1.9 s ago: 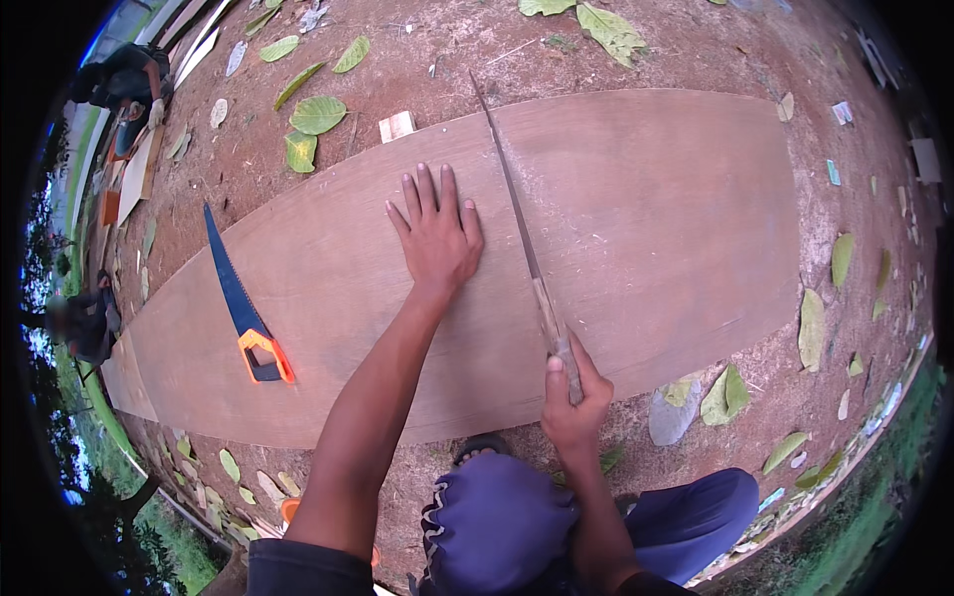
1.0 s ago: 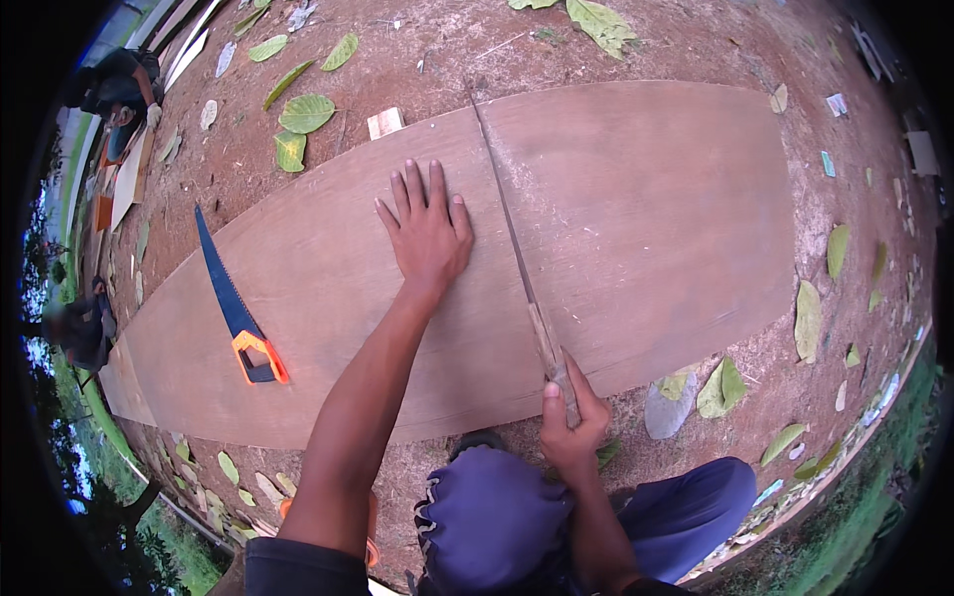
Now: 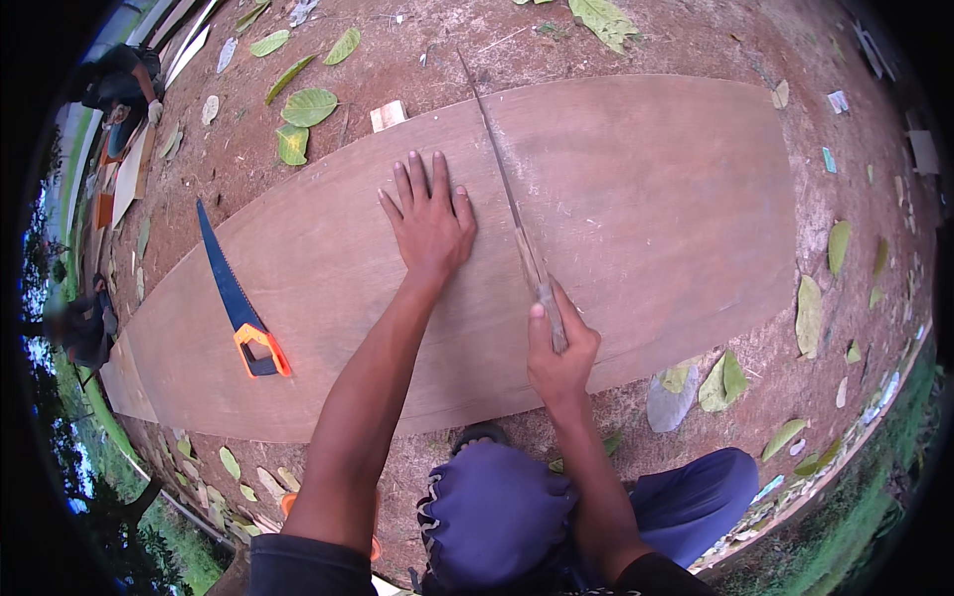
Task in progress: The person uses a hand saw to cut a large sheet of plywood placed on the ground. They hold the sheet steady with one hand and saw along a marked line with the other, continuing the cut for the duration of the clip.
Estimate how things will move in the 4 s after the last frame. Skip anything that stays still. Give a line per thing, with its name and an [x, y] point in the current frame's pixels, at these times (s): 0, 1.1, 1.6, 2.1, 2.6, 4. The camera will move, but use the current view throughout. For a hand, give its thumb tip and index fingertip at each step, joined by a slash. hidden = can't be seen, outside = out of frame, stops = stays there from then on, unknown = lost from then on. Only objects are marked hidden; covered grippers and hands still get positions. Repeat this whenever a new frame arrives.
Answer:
wooden-handled hand saw: [513, 206] [508, 149] [512, 174] [521, 219] [527, 252] [526, 257]
right hand: [535, 307]/[547, 276] [527, 239]/[540, 215] [535, 270]/[551, 242] [543, 325]/[557, 293] [546, 355]/[564, 319] [546, 364]/[564, 326]

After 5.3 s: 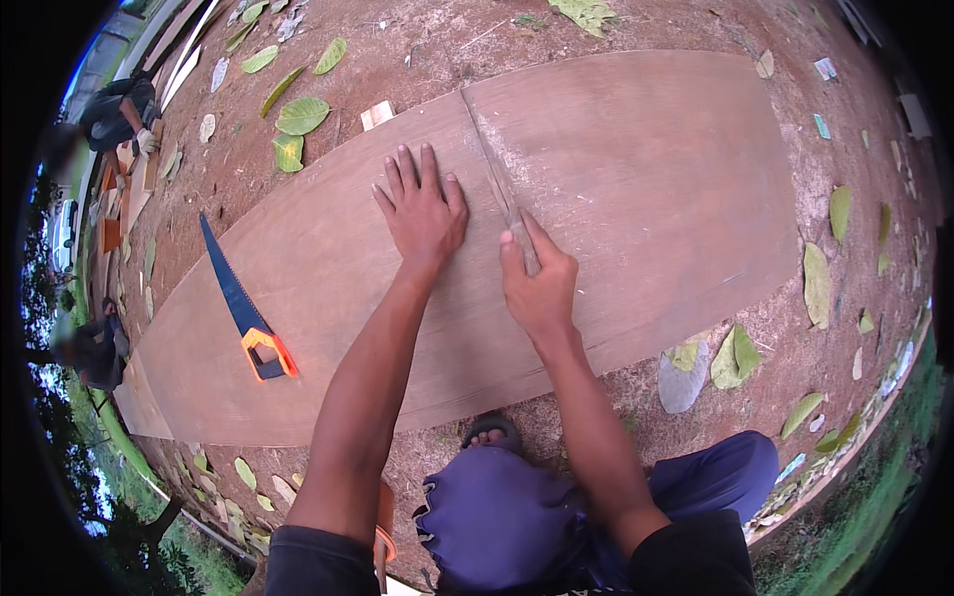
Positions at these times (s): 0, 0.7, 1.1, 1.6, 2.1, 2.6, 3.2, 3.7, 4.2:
wooden-handled hand saw: [493, 168] [522, 257] [522, 267] [521, 257] [512, 230] [502, 201] [495, 150] [494, 159] [498, 179]
right hand: [507, 234]/[521, 207] [561, 374]/[571, 337] [553, 368]/[566, 331] [558, 367]/[567, 330] [546, 337]/[555, 304] [534, 301]/[545, 268] [518, 238]/[525, 215] [512, 236]/[525, 205] [527, 271]/[536, 242]

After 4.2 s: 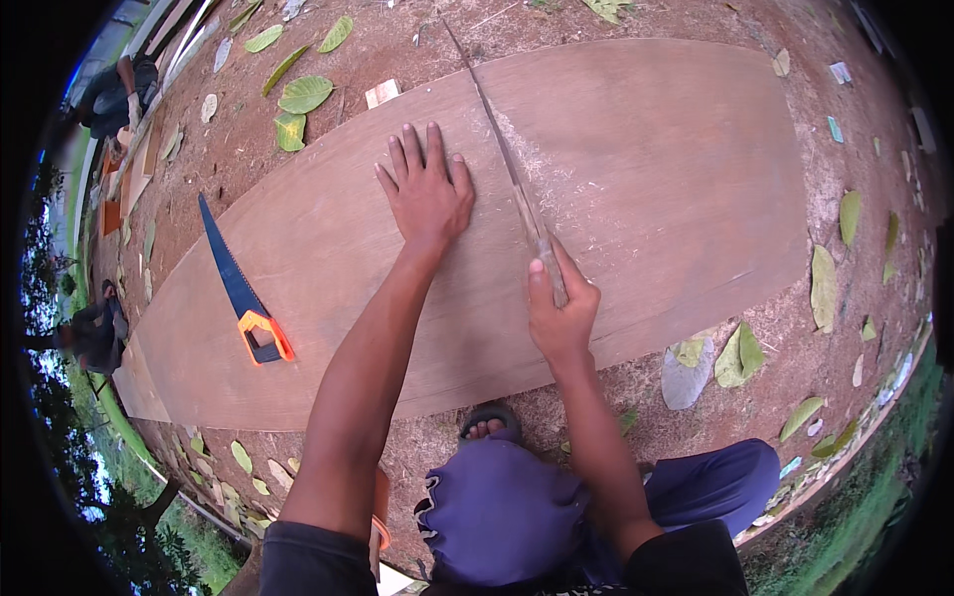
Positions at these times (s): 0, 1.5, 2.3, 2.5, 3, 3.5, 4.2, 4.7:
wooden-handled hand saw: [508, 164] [536, 268] [511, 145] [557, 230] [635, 283] [571, 308] [576, 316] [537, 273]
right hand: [536, 259]/[546, 230] [566, 393]/[578, 356] [538, 238]/[554, 207] [592, 363]/[601, 327] [645, 471]/[661, 424] [606, 474]/[612, 449] [611, 499]/[624, 456] [573, 423]/[597, 379]

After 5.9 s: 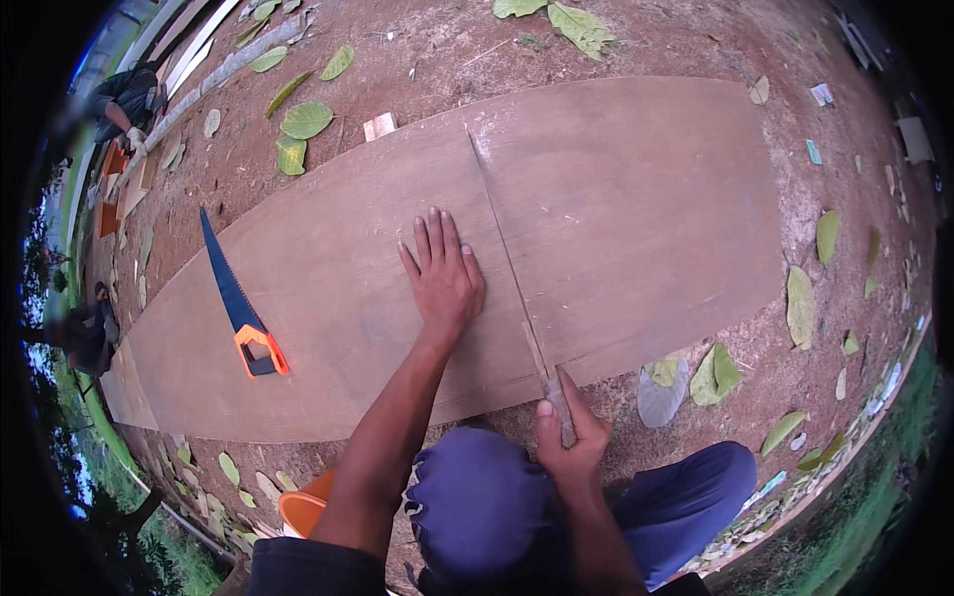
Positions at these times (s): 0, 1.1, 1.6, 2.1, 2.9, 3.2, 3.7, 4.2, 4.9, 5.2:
wooden-handled hand saw: [519, 291] [517, 238] [504, 204] [510, 246] [506, 224] [506, 212] [505, 199] [513, 244] [507, 226] [525, 300]
right hand: [547, 411]/[566, 370] [538, 350]/[555, 315] [529, 320]/[544, 289] [531, 337]/[546, 304] [531, 329]/[543, 297] [526, 325]/[541, 292] [527, 300]/[544, 270] [537, 337]/[547, 307] [533, 325]/[545, 294] [548, 405]/[561, 370]

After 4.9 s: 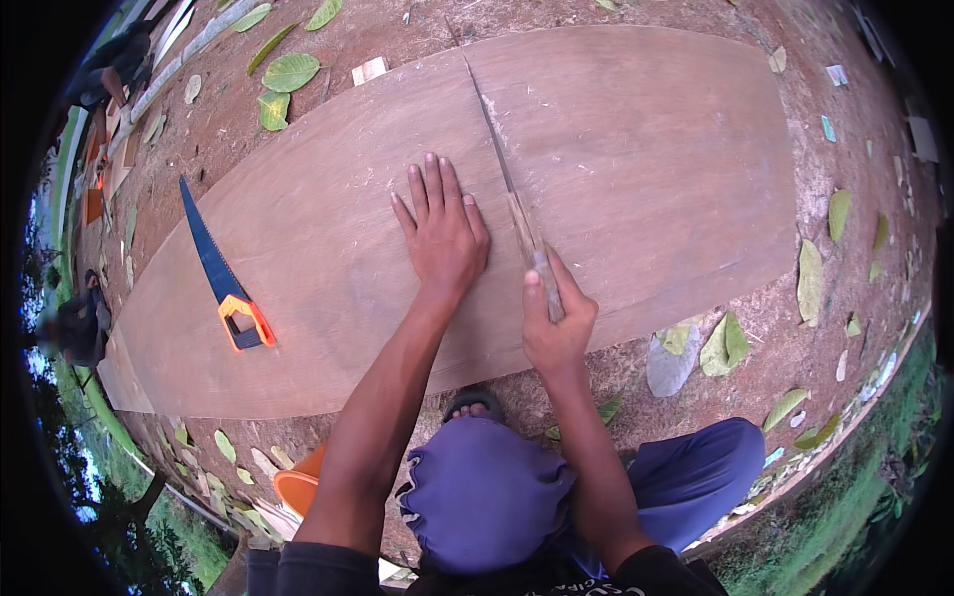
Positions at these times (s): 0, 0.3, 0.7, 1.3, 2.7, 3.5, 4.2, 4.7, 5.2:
wooden-handled hand saw: [507, 182] [528, 265] [533, 272] [507, 183] [507, 172] [508, 161] [535, 283] [530, 257] [520, 214]
right hand: [537, 293]/[550, 258] [555, 382]/[569, 343] [562, 385]/[575, 350] [541, 298]/[551, 263] [532, 282]/[544, 248] [532, 269]/[548, 237] [557, 387]/[574, 347] [554, 359]/[567, 321] [546, 325]/[561, 289]

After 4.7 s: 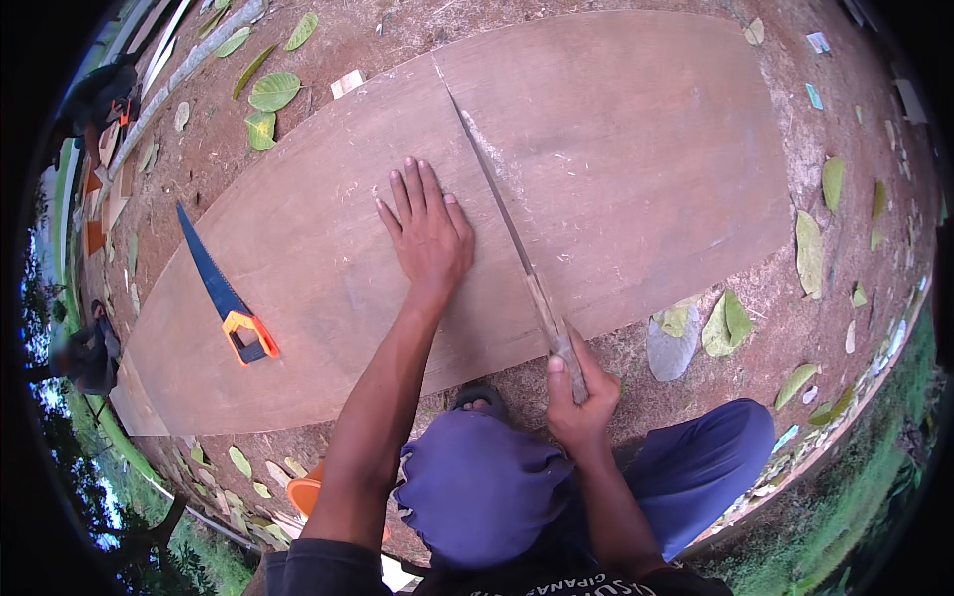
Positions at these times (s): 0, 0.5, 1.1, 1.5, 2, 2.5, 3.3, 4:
wooden-handled hand saw: [519, 247] [507, 206] [506, 228] [501, 207] [516, 263] [530, 291] [515, 250] [505, 192]
right hand: [549, 346]/[560, 308] [540, 314]/[553, 278] [537, 327]/[549, 290] [533, 312]/[545, 275] [549, 360]/[562, 323] [563, 397]/[575, 359] [548, 347]/[559, 312] [537, 305]/[550, 271]

